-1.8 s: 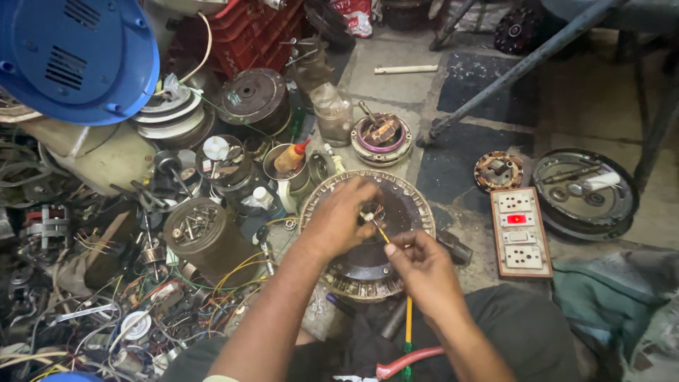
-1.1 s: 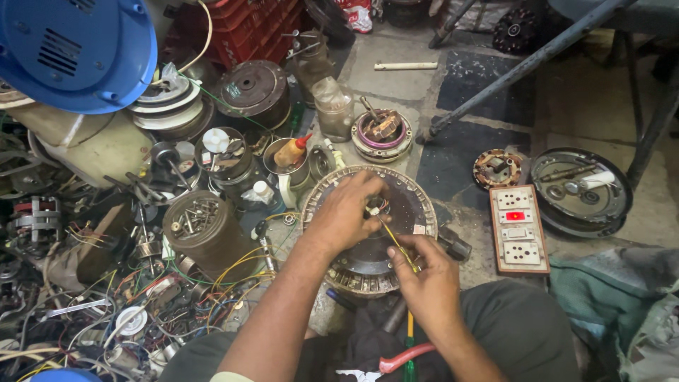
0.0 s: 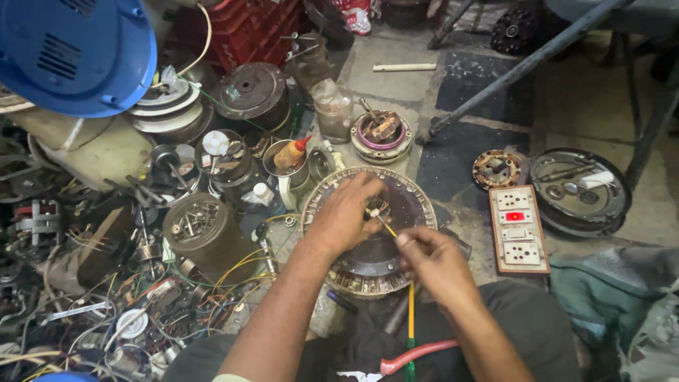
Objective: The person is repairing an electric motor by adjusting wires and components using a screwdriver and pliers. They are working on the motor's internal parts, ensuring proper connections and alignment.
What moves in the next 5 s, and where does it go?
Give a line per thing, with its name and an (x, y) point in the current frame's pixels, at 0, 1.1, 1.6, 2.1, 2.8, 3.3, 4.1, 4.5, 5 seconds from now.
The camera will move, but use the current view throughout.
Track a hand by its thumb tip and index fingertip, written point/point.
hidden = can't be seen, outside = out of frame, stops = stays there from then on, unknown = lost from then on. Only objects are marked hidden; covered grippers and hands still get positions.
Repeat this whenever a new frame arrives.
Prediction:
small yellow screwdriver: (397, 237) (398, 238) (395, 241) (396, 239) (391, 235) (406, 256) (407, 199) (414, 195) (399, 217)
left hand: (381, 225)/(382, 191) (382, 226)/(383, 184) (377, 228)/(381, 190) (382, 226)/(381, 190) (381, 227)/(381, 188) (376, 228)/(381, 190) (348, 268)/(325, 227) (346, 259)/(328, 228) (366, 253)/(372, 230)
right hand: (398, 238)/(394, 239) (392, 242)/(395, 238) (392, 248)/(395, 242) (394, 247)/(396, 239) (394, 241)/(394, 236) (404, 237)/(386, 245) (385, 201)/(392, 212) (396, 201)/(401, 211) (384, 225)/(387, 235)

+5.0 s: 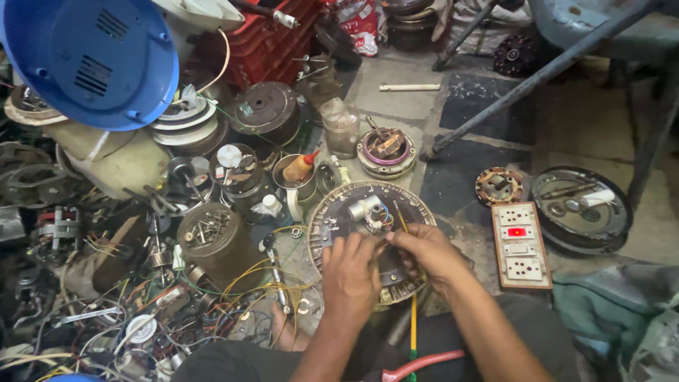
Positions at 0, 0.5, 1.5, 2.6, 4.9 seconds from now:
small yellow screwdriver: (405, 228) (414, 229) (401, 260) (405, 258) hidden
left hand: (373, 262)/(380, 240) (385, 261)/(369, 243) (384, 236)/(372, 201) (386, 228)/(366, 199) (385, 222)/(370, 201)
right hand: (390, 236)/(393, 245) (414, 236)/(400, 235) (398, 270)/(399, 248) (407, 253)/(395, 246) unknown

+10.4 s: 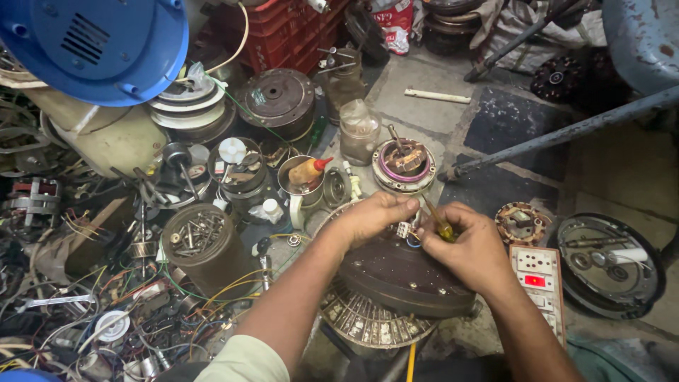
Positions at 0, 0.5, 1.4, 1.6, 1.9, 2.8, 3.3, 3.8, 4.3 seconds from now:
small yellow screwdriver: (439, 221) (442, 211) (450, 206) (454, 205) (457, 205) (430, 210) (423, 212) (425, 208) (419, 211)
right hand: (422, 234)/(429, 234) (436, 227)/(436, 211) (429, 213)/(431, 217) (431, 212)/(432, 216) (434, 207)/(429, 210) (427, 223)/(429, 210) (423, 221)/(427, 210) (423, 219)/(426, 207) (421, 224)/(424, 211)

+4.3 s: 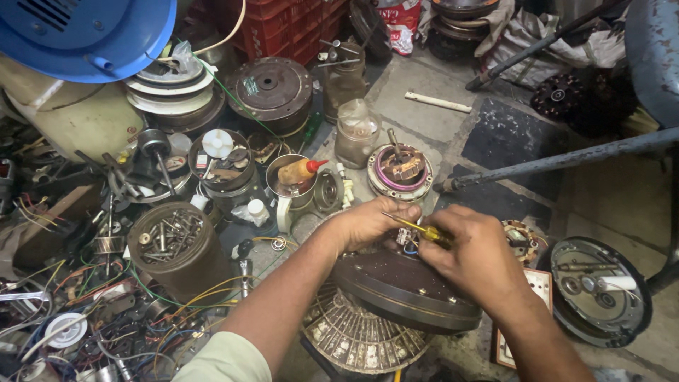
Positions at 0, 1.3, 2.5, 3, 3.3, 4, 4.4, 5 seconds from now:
dark round ceiling fan motor: (405, 284) (405, 288) (408, 325) (413, 324) (408, 322) (424, 329) stops
small yellow screwdriver: (422, 229) (431, 238) (435, 301) (446, 301) (450, 298) (450, 371) (451, 370) (447, 364)
left hand: (419, 210)/(421, 228) (413, 222)/(417, 223) (410, 294)/(411, 281) (410, 336)/(447, 291) (402, 331)/(442, 308) (425, 334)/(437, 297) stops
right hand: (424, 244)/(427, 229) (419, 251)/(423, 247) (416, 308)/(420, 296) (412, 305)/(435, 274) (411, 305)/(445, 270) (445, 378)/(448, 349) (446, 375)/(447, 346) (446, 373)/(443, 346)

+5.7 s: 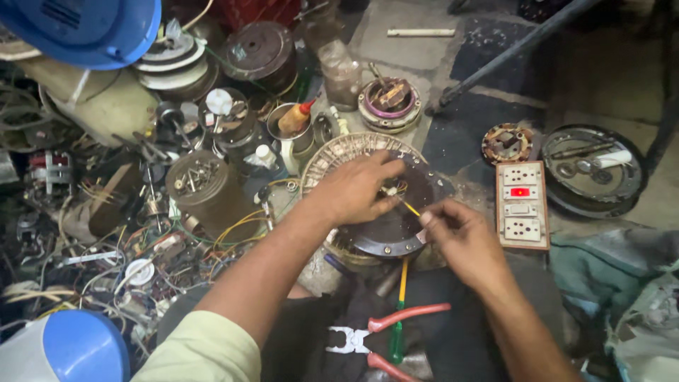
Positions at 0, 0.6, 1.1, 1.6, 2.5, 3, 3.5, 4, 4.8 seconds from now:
left hand: (394, 204)/(399, 172) (391, 205)/(399, 170) (393, 204)/(400, 169) (389, 207)/(399, 173) (392, 204)/(398, 170) (392, 204)/(398, 170) (393, 202)/(396, 170) (392, 201)/(394, 170) (389, 195)/(387, 153)
right hand: (422, 216)/(419, 214) (413, 221)/(418, 213) (423, 215)/(417, 217) (422, 216)/(416, 217) (417, 218)/(411, 222) (411, 228)/(412, 219) (416, 217)/(413, 218) (409, 222)/(410, 216) (413, 223)/(416, 205)

